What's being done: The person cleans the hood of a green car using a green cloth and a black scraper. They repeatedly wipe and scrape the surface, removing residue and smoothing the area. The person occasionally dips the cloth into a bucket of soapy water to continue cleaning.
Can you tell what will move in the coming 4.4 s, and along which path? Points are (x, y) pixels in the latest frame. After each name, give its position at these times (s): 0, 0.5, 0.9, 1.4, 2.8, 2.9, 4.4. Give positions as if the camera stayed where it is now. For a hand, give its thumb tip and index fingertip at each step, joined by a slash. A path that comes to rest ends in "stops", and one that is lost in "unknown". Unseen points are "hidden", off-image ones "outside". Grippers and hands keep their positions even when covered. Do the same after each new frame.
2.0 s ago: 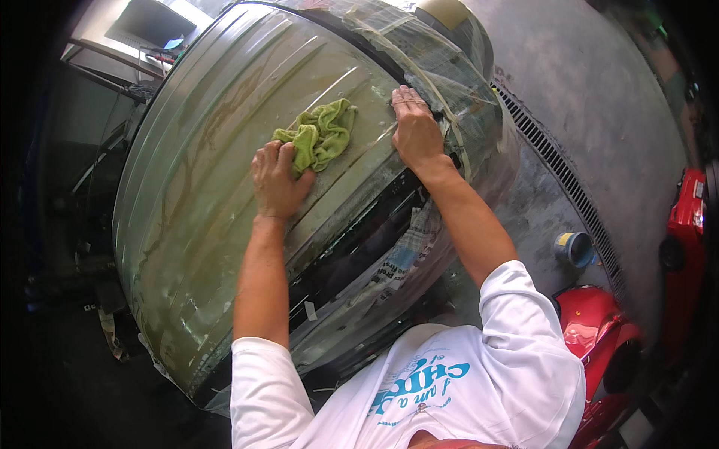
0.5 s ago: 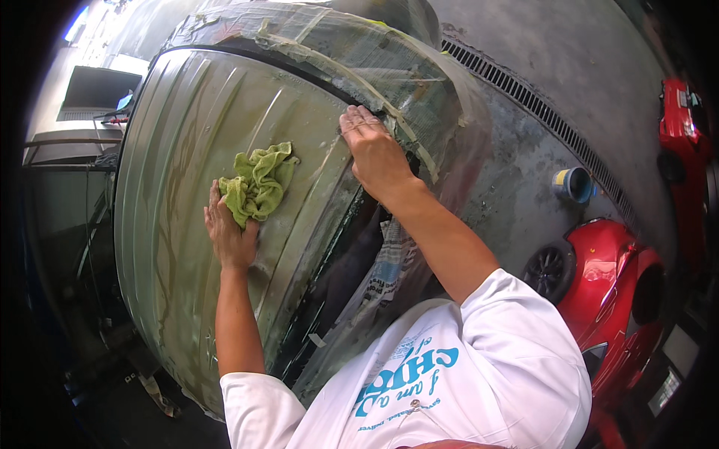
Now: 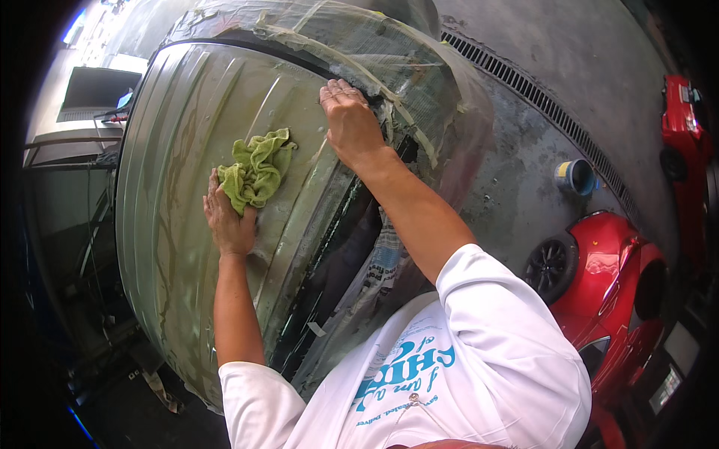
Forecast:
left hand: (249, 203)/(226, 179) (256, 207)/(228, 186) (261, 208)/(232, 190) (261, 208)/(235, 191) (262, 205)/(234, 184) (262, 206)/(234, 185) (266, 210)/(237, 192)
right hand: (335, 124)/(326, 94) (341, 116)/(321, 94) (315, 103)/(298, 85) (289, 90)/(274, 72) (292, 92)/(278, 74) (298, 95)/(284, 77) (281, 87)/(268, 68)

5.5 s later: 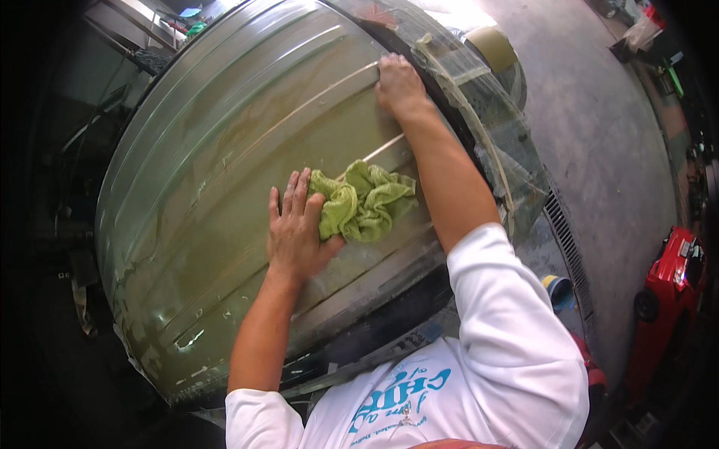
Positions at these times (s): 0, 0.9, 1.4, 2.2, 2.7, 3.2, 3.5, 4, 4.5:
black sandpaper-wrapped scraper block: hidden hidden hidden hidden hidden (383, 86) (382, 84) (384, 61) (382, 62)
right hand: (380, 81)/(383, 66) (382, 87)/(378, 67) (386, 86)/(386, 72) (391, 81)/(388, 67) (393, 80)/(392, 69) (394, 90)/(388, 78) (394, 84)/(387, 75) (400, 74)/(389, 62) (400, 83)/(389, 69)

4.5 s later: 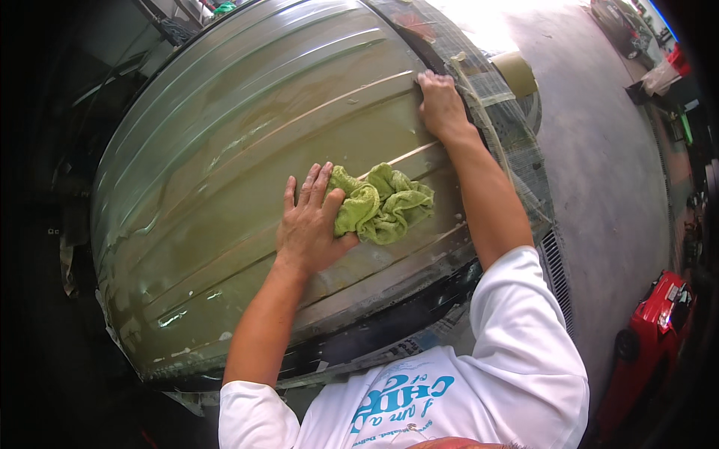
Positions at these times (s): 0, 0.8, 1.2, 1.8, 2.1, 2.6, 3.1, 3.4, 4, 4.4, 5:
black sandpaper-wrapped scraper block: (418, 71) (415, 74) hidden hidden hidden hidden (381, 21) (392, 46) (402, 55) hidden hidden
left hand: (354, 232)/(341, 195) (352, 231)/(340, 195) (357, 232)/(343, 195) (351, 236)/(341, 197) (358, 238)/(344, 198) (355, 238)/(342, 198) (354, 243)/(342, 201) (353, 241)/(338, 203) (357, 240)/(340, 201) (346, 234)/(332, 198) (342, 223)/(329, 187)
right hand: (433, 95)/(424, 79) (425, 87)/(424, 71) (411, 65)/(407, 54) (396, 59)/(394, 48) (398, 52)/(393, 43) (388, 42)/(387, 34) (384, 33)/(383, 28) (393, 54)/(390, 45) (405, 63)/(400, 52) (388, 48)/(387, 43) (457, 187)/(462, 158)

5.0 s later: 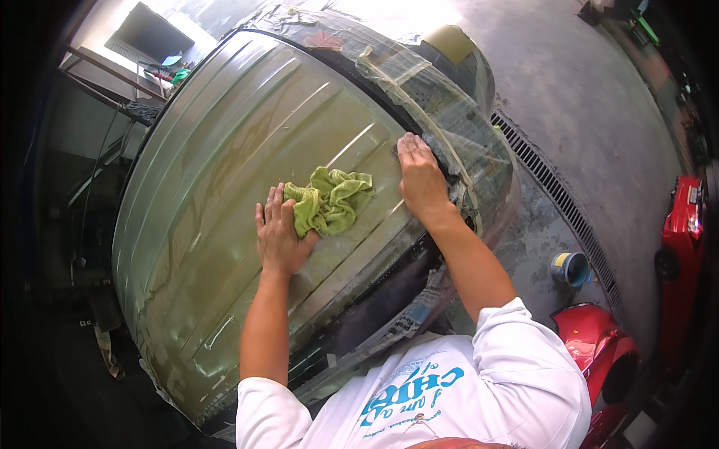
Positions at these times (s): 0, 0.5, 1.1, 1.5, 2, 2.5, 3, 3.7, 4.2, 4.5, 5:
right hand: (407, 164)/(401, 138) (342, 98)/(343, 88) (396, 158)/(399, 133) (416, 189)/(420, 160) (398, 168)/(400, 140) (387, 139)/(381, 117) (318, 75)/(319, 67) (333, 93)/(334, 80) (404, 165)/(402, 137) (416, 186)/(413, 156) (347, 114)/(354, 95)

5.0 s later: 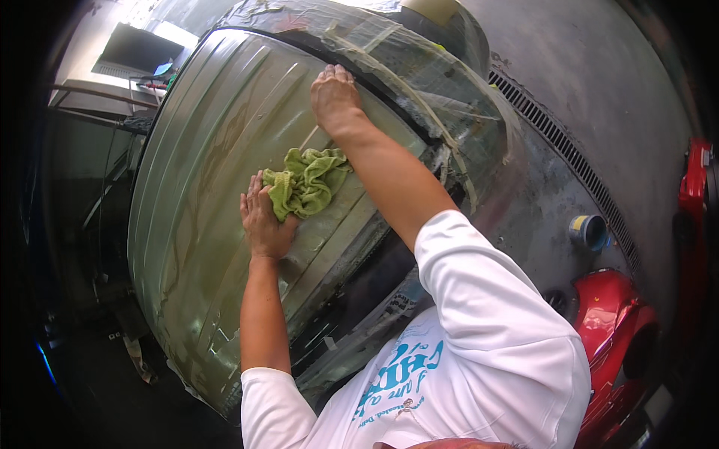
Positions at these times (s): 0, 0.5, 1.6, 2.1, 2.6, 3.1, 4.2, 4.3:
left hand: (295, 210)/(272, 187) (283, 209)/(257, 179) (293, 216)/(270, 190) (304, 219)/(278, 197) (309, 223)/(281, 200) (299, 215)/(276, 193) (296, 205)/(270, 180) (294, 202)/(268, 177)
right hand: (319, 93)/(324, 73) (386, 169)/(388, 139) (328, 105)/(331, 81) (276, 63)/(280, 56) (255, 54)/(255, 47) (276, 67)/(278, 57) (390, 155)/(394, 126) (393, 162)/(396, 136)

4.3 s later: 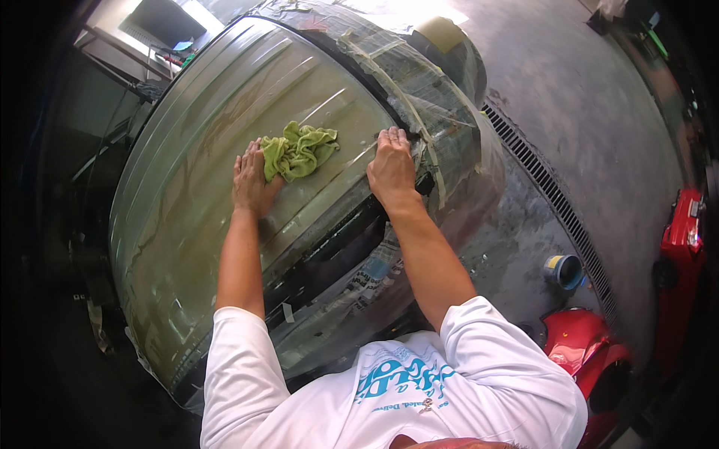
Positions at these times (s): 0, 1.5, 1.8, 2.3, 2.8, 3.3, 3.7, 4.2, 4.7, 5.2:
black sandpaper-wrapped scraper block: hidden (322, 277) (273, 327) (267, 378) (263, 393) (256, 388) (264, 377) (280, 359) (297, 337) (335, 324)
left hand: (282, 175)/(264, 148) (192, 287)/(184, 291) (252, 342)/(255, 319) (245, 378)/(252, 359) (260, 394)/(254, 380) (247, 393)/(244, 385) (257, 378)/(255, 370) (271, 356)/(266, 345) (284, 340)/(277, 328) (253, 268)/(224, 247)
right hand: (377, 153)/(383, 131) (335, 275)/(314, 258) (274, 325)/(266, 306) (261, 383)/(258, 369) (262, 389)/(263, 384) (262, 376)/(262, 375) (269, 380)/(277, 375) (295, 367)/(291, 357) (295, 334)/(299, 334) (337, 325)/(339, 323)

